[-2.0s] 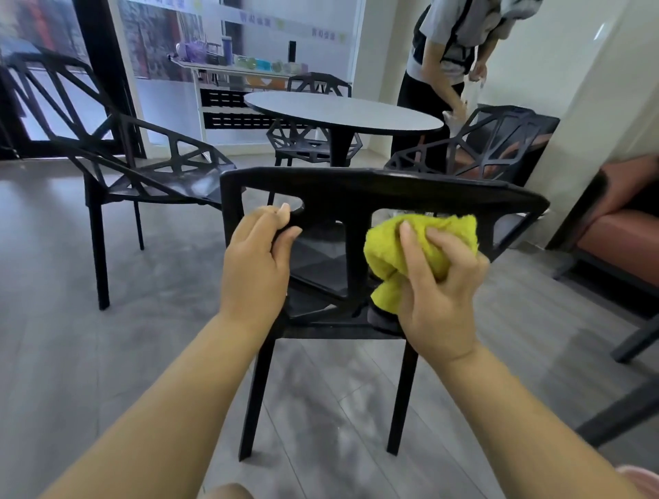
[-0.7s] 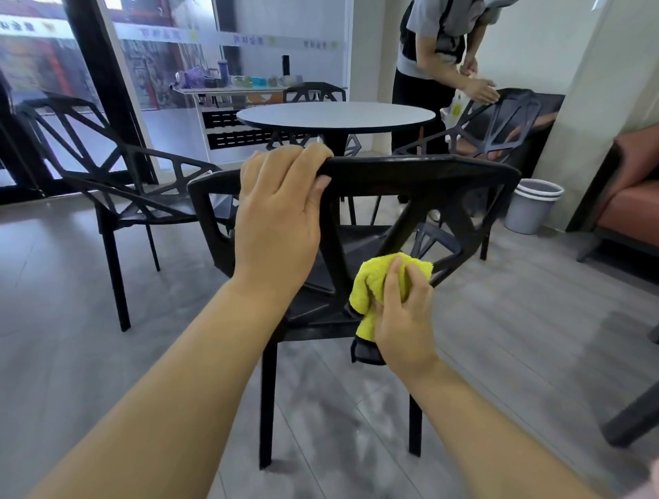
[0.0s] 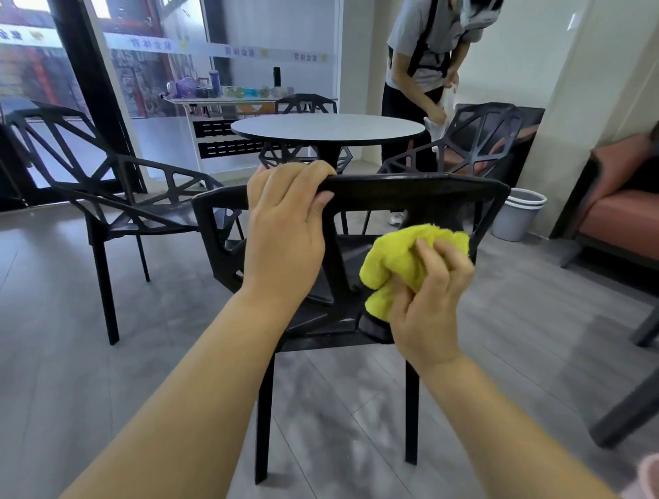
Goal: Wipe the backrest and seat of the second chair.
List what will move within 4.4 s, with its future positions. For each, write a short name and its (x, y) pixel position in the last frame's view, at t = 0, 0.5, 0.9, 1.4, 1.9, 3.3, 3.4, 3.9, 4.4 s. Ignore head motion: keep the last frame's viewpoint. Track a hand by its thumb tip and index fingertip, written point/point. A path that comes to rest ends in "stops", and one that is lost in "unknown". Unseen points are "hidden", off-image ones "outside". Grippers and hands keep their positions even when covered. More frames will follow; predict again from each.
yellow cleaning cloth: (404, 268) (405, 225) (445, 226) (447, 230) (391, 277) (457, 241) (447, 253) (450, 274) (412, 281)
left hand: (320, 188)/(325, 171) (305, 178)/(305, 176) (367, 176)/(354, 178) (372, 177)/(356, 176) (337, 179)/(322, 178) (391, 188)/(387, 180) (389, 189)/(385, 180) (377, 207)/(387, 173) (359, 233)/(380, 167)
right hand: (407, 268)/(422, 232) (399, 213)/(425, 159) (450, 215)/(481, 172) (448, 217)/(488, 176) (390, 284)/(407, 247) (460, 232)/(490, 203) (458, 243)/(479, 225) (469, 261)/(465, 252) (419, 271)/(434, 251)

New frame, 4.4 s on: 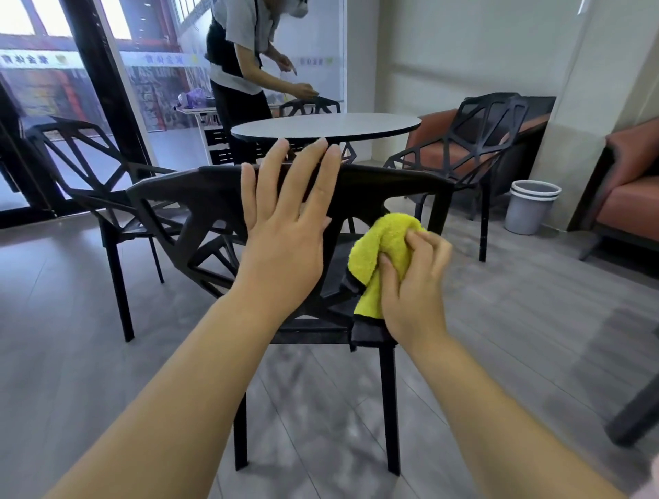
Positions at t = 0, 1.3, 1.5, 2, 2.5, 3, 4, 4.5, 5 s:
yellow cleaning cloth: (381, 262) (371, 318) (385, 326) (327, 334) (313, 317) (274, 316) (368, 349) (378, 373) (326, 346)
left hand: (315, 213)/(325, 146) (306, 295)/(310, 266) (305, 299)/(308, 267) (282, 323)/(290, 291) (238, 326)/(223, 302) (225, 321)/(222, 302) (273, 345)/(265, 309) (272, 370)/(271, 360) (208, 325)/(204, 329)
right hand: (386, 252)/(404, 233) (375, 315)/(377, 307) (393, 327)/(400, 316) (323, 332)/(334, 318) (315, 319)/(316, 302) (271, 314)/(263, 305) (367, 356)/(359, 323) (379, 366)/(377, 344) (333, 341)/(312, 320)

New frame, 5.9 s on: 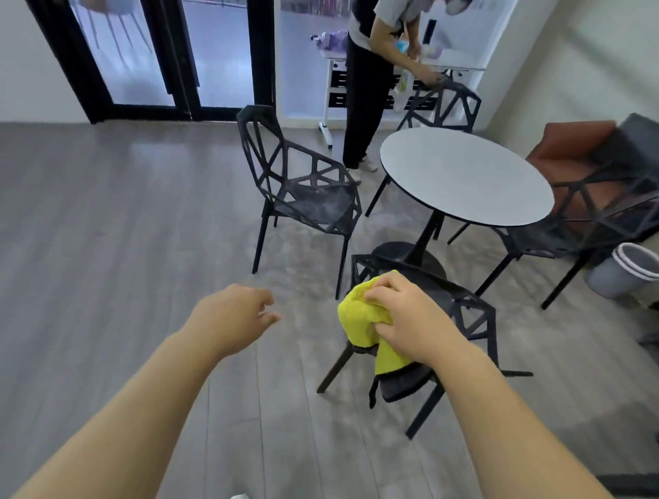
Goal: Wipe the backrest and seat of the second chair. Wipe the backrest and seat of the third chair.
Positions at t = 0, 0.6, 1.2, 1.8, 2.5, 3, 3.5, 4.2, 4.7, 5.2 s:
yellow cleaning cloth: (371, 329) (312, 218) (301, 158) (283, 144) (281, 146) (256, 141) (244, 123) (220, 115) (208, 127) (218, 117)
black lattice chair: (301, 190) (301, 190) (301, 190) (301, 190) (285, 180) (276, 175) (262, 178) (260, 165) stops
left hand: (283, 312)/(275, 301) (240, 198)/(236, 197) (247, 158)/(242, 161) (248, 138)/(241, 136) (243, 134)/(241, 132) (221, 121)/(222, 116) (212, 112)/(213, 108) (199, 116)/(204, 111) (197, 119)/(202, 115) (202, 118)/(204, 111)
right hand: (384, 326)/(368, 301) (313, 208)/(307, 192) (303, 151)/(297, 142) (285, 143)/(283, 136) (284, 147)/(280, 141) (260, 144)/(257, 138) (246, 125)/(244, 114) (219, 119)/(216, 110) (207, 128)/(205, 131) (220, 117)/(217, 110)

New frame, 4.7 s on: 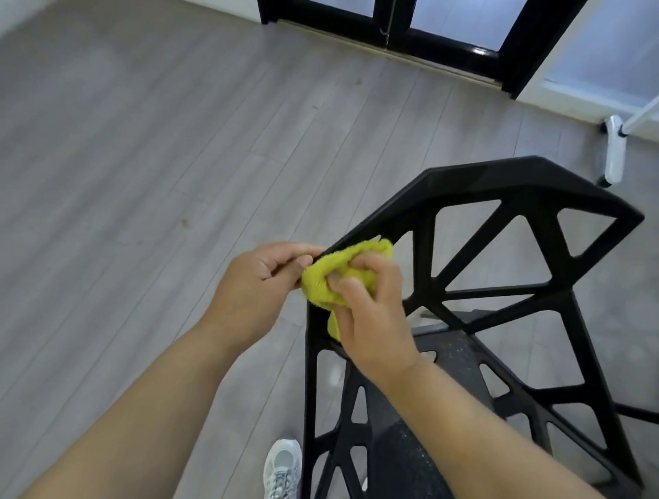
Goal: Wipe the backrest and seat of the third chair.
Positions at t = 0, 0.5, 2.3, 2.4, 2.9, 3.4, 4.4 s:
yellow cleaning cloth: (338, 278) (386, 265) (495, 193) (547, 206) (584, 204) (565, 274) (537, 224)
black lattice chair: (443, 334) (450, 336) (427, 330) (430, 328) (428, 329) (433, 329) (423, 328)
left hand: (307, 257)/(330, 252) (325, 263)/(340, 252) (414, 186)/(422, 169) (413, 186)/(422, 174) (471, 200)/(498, 156) (478, 199)/(508, 155) (431, 212)/(445, 163)
right hand: (327, 300)/(327, 277) (392, 262)/(398, 240) (496, 190)/(485, 175) (545, 183)/(539, 183) (592, 194)/(582, 183) (600, 270)/(584, 271) (532, 228)/(548, 204)

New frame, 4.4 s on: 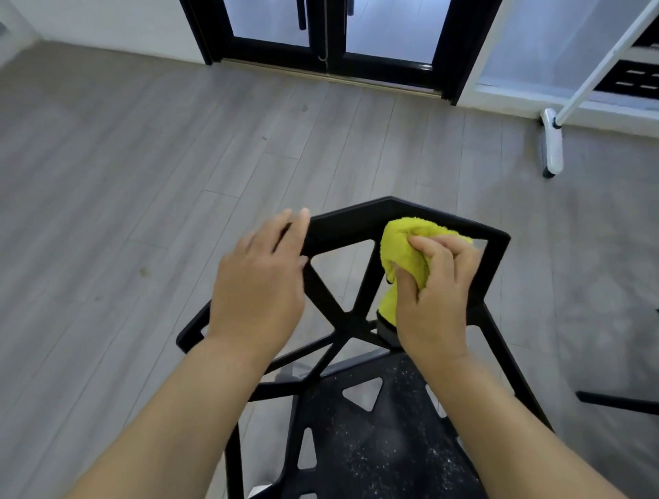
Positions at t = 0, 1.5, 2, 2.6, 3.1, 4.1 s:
yellow cleaning cloth: (408, 259) (281, 373) (267, 377) (281, 379) (369, 334) (397, 319)
black lattice chair: (355, 360) (333, 388) (333, 387) (333, 386) (349, 386) (355, 372)
left hand: (297, 265)/(301, 216) (205, 363)/(218, 350) (229, 376)/(216, 382) (229, 375)/(218, 374) (282, 394)/(278, 379) (284, 358)/(299, 363)
right hand: (404, 264)/(414, 239) (280, 374)/(279, 355) (268, 389)/(260, 381) (284, 373)/(288, 356) (372, 326)/(379, 307) (407, 337)/(402, 318)

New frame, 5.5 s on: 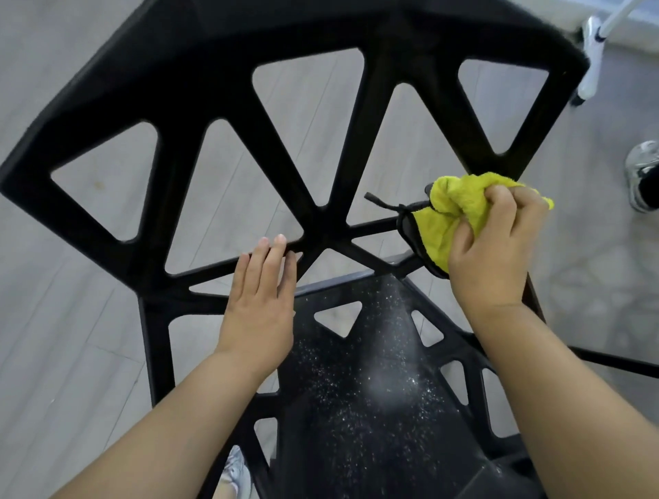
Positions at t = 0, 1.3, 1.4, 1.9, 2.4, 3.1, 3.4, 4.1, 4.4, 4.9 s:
yellow cleaning cloth: (458, 214) (445, 223) (445, 221) (417, 246) (456, 215) (343, 222) (377, 254) (276, 284) (273, 281) (207, 292)
black lattice chair: (345, 283) (327, 279) (331, 276) (327, 287) (329, 284) (316, 296) (323, 299) (326, 322) (322, 328) (312, 335)
left hand: (273, 322)/(280, 255) (259, 268)/(262, 222) (261, 266)/(264, 230) (272, 247)/(271, 245) (264, 244)/(269, 222) (225, 279)/(240, 251) (224, 286)/(238, 247) (175, 313)/(142, 284) (170, 308)/(138, 278) (164, 310)/(143, 280)
right hand: (473, 216)/(491, 186) (460, 219)/(476, 193) (452, 219)/(473, 196) (382, 270)/(403, 246) (441, 249)/(446, 217) (358, 262)/(338, 236) (377, 270)/(369, 251) (294, 296)/(279, 281) (285, 292)/(278, 275) (200, 292)/(191, 270)

